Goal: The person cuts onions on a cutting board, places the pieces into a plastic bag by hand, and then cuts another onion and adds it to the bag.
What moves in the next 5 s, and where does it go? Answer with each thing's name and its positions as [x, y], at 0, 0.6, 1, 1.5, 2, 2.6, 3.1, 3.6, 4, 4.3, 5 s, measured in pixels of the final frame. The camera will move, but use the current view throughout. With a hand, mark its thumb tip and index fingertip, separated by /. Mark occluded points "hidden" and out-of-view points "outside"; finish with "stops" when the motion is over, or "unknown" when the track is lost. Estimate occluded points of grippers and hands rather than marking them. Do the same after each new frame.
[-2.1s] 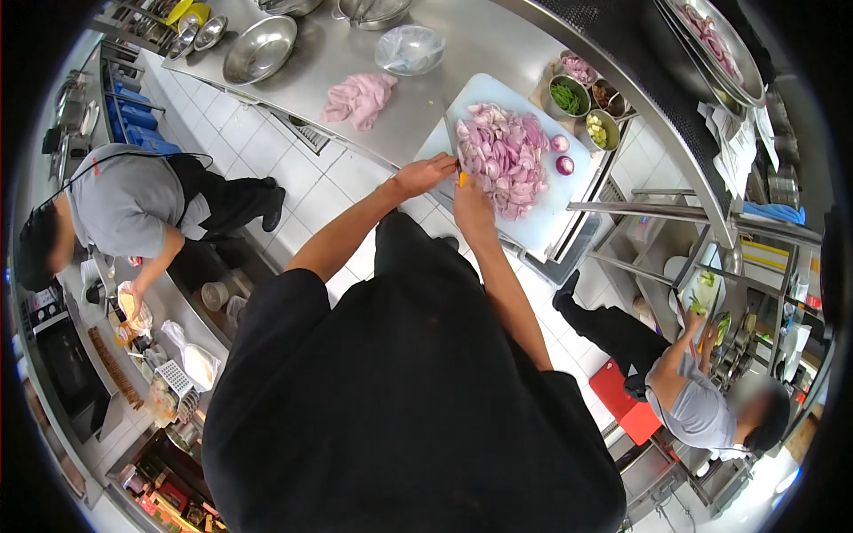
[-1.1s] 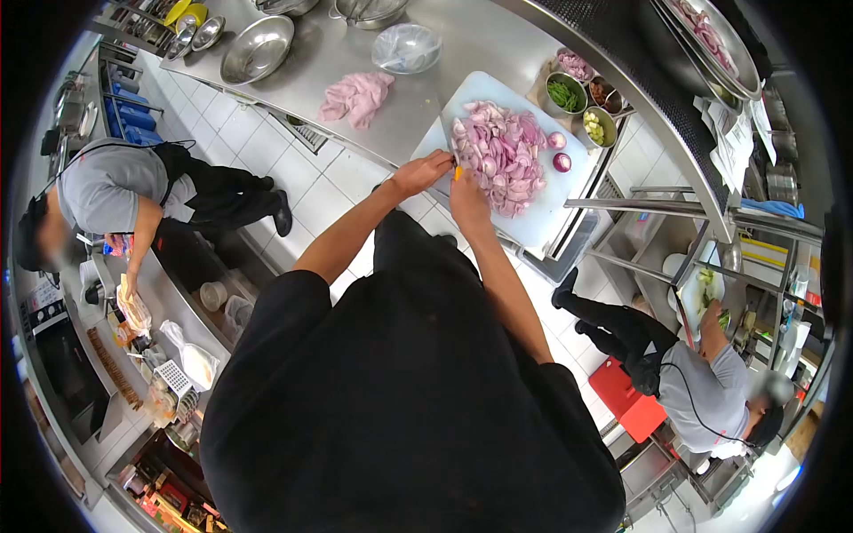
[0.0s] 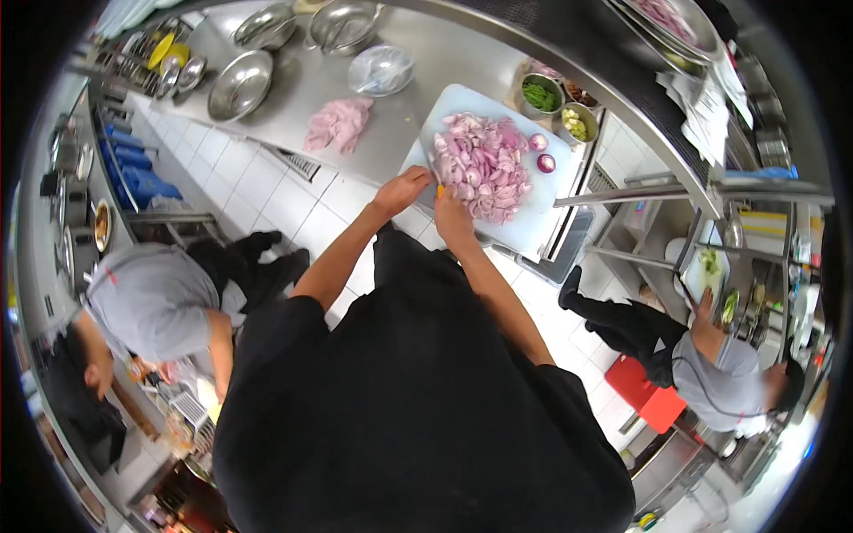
knife with orange handle: [433, 172] [432, 172] [448, 161] [459, 159] [457, 159] [443, 171] [442, 176] [452, 167] [446, 162] [439, 159] [436, 160]
peeled red onion: [545, 163] [545, 163] [556, 165] [542, 147] [438, 162] [430, 166] stops
left hand: [424, 185]/[427, 179] [501, 160]/[507, 148] [541, 169]/[555, 159] [539, 162]/[536, 134] [441, 174]/[435, 148] [430, 171]/[428, 162] [429, 172]/[428, 167] [440, 175]/[443, 166] [432, 176]/[435, 169] [431, 176]/[434, 171] [428, 181]/[435, 176]
right hand: [436, 197]/[450, 190] [447, 211]/[461, 205] [464, 206]/[477, 201] [470, 201]/[484, 195] [466, 200]/[480, 197] [451, 210]/[470, 205] [447, 208]/[461, 202] [461, 209]/[475, 206] [452, 199]/[465, 195] [444, 193]/[460, 188] [439, 186]/[451, 183]

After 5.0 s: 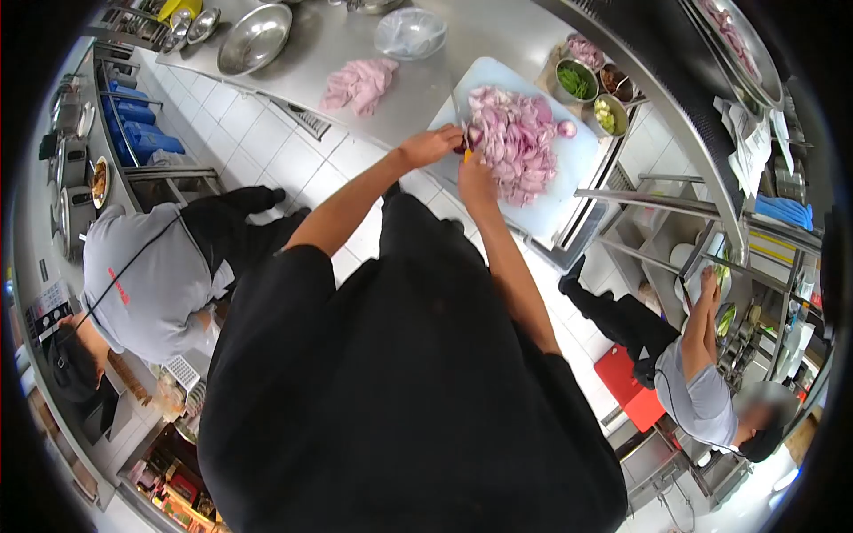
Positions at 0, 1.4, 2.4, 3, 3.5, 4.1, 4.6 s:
knife with orange handle: [462, 133] [468, 145] [463, 141] [462, 138] [464, 140] [518, 134] [451, 138]
red onion half: [475, 136] [475, 136] [475, 136] [475, 136] [475, 136] [479, 132] [419, 130]
left hand: [452, 154]/[459, 150] [455, 153]/[462, 146] [443, 152]/[457, 147] [443, 150]/[457, 145] [449, 148]/[458, 143] [482, 145]/[483, 126] [431, 137]/[417, 120]
right hand: [462, 160]/[475, 159] [472, 181]/[486, 178] [463, 174]/[476, 173] [460, 168]/[474, 168] [462, 170]/[477, 169] [515, 183]/[531, 183] [463, 182]/[479, 176]

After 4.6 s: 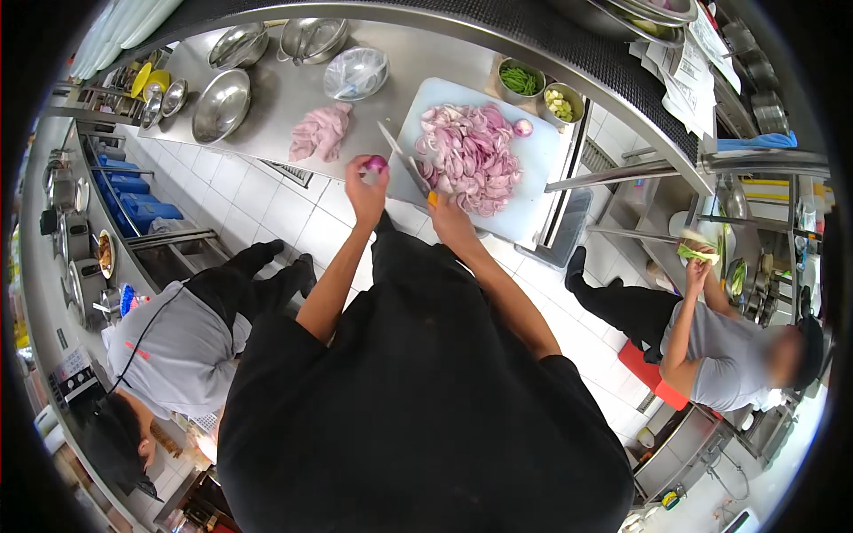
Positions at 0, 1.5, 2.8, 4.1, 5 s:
red onion half: [375, 165] [419, 169] stops
left hand: [387, 169]/[370, 157] [411, 182]/[422, 173] [409, 179]/[415, 173] [403, 175]/[414, 169] [403, 176]/[414, 170]
right hand: [429, 205]/[444, 195] [429, 188]/[443, 185] [425, 189]/[439, 183] [424, 193]/[437, 191] [420, 187]/[432, 185]

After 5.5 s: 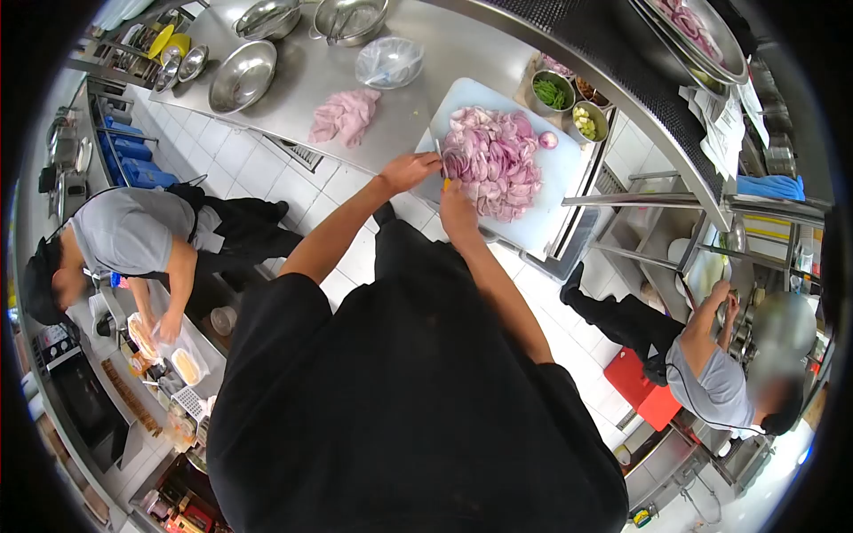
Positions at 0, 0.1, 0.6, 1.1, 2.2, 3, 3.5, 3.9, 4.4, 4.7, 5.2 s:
knife with orange handle: [440, 160] [439, 153] [457, 159] [491, 172] [577, 270] [568, 243] stops
clear plastic bag: [389, 61] [389, 61] [389, 61] [389, 61] [389, 61] [389, 61] [401, 84] [399, 100] [397, 95] [395, 84] [421, 145]
small steel bowl: [389, 65] [389, 65] [389, 65] [389, 65] [389, 65] [389, 65] [396, 80] [383, 89] [394, 51] stops
left hand: [427, 168]/[438, 164] [427, 172]/[439, 167] [434, 162]/[438, 150] [491, 197]/[512, 177] [426, 188]/[426, 166] [358, 100]/[356, 99] [375, 94]/[373, 95] [380, 85]/[382, 77] [380, 73]/[379, 68] [384, 58]/[388, 51] [408, 127]/[407, 118]
right hand: [442, 191]/[455, 191] [445, 187]/[454, 185] [468, 190]/[485, 182] [524, 228]/[529, 215] [581, 298]/[586, 308] [592, 238]/[603, 245] [438, 112]/[453, 109] [419, 119]/[443, 112] [487, 140]/[533, 134] [478, 156]/[529, 129] [487, 162]/[518, 127]

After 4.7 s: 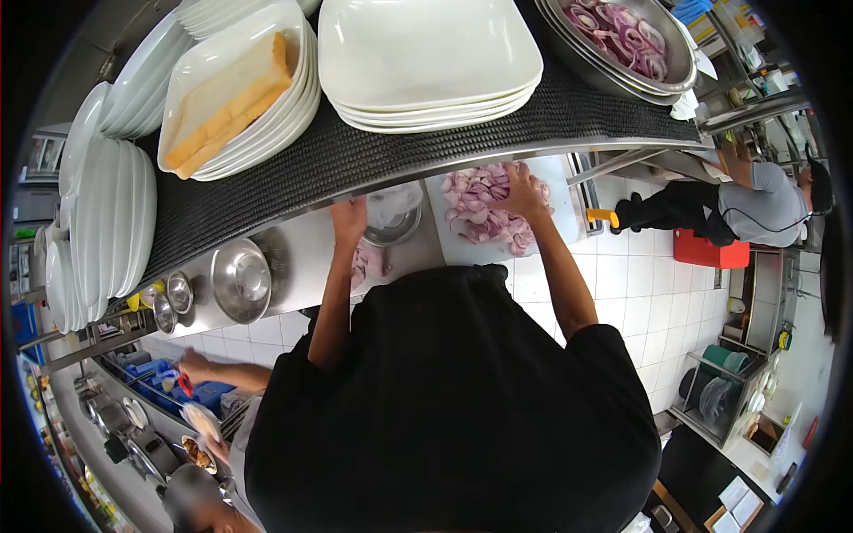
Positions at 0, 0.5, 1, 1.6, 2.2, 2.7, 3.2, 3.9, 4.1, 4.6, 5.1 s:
clear plastic bag: [391, 209] [453, 243] [467, 220] [465, 207] [445, 226] [451, 238] [439, 238] [426, 223] [417, 224] [413, 218] [420, 219]
handful of sliced red onion: hidden hidden [514, 174] [471, 205] [430, 227] [450, 249] [443, 250] [432, 244] [426, 241] hidden hidden
left hand: [361, 192]/[356, 183] [428, 234]/[418, 225] [431, 216]/[424, 214] [446, 200]/[437, 188] [422, 235]/[408, 221] [435, 246]/[426, 230] [420, 239]/[417, 237] [393, 219]/[385, 215] [384, 218]/[358, 213] [416, 222]/[418, 225] [421, 231]/[426, 225]
right hand: [490, 209]/[508, 156] [498, 206]/[498, 160] [513, 187]/[512, 162] [456, 197]/[452, 202] [428, 232]/[427, 200] [427, 227]/[427, 214] [424, 226]/[421, 209] [474, 219]/[456, 173] [473, 210]/[457, 171] [475, 192]/[463, 169] [494, 158]/[490, 138]

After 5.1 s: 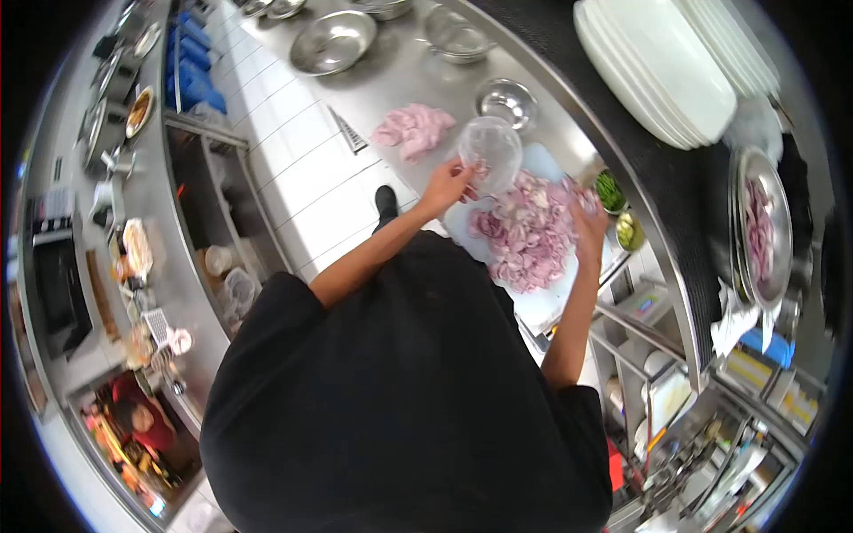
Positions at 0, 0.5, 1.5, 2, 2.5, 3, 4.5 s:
left hand: [475, 165]/[480, 169] [471, 159]/[471, 159] [476, 168]/[476, 173] [472, 162]/[474, 165] [475, 174]/[476, 176] [467, 146]/[460, 157] [468, 146]/[473, 145]
right hand: [573, 202]/[586, 193] [470, 150]/[479, 131] [569, 165]/[578, 156] [573, 170]/[582, 160] [526, 192]/[556, 174] [525, 200]/[539, 182] [496, 162]/[514, 145]

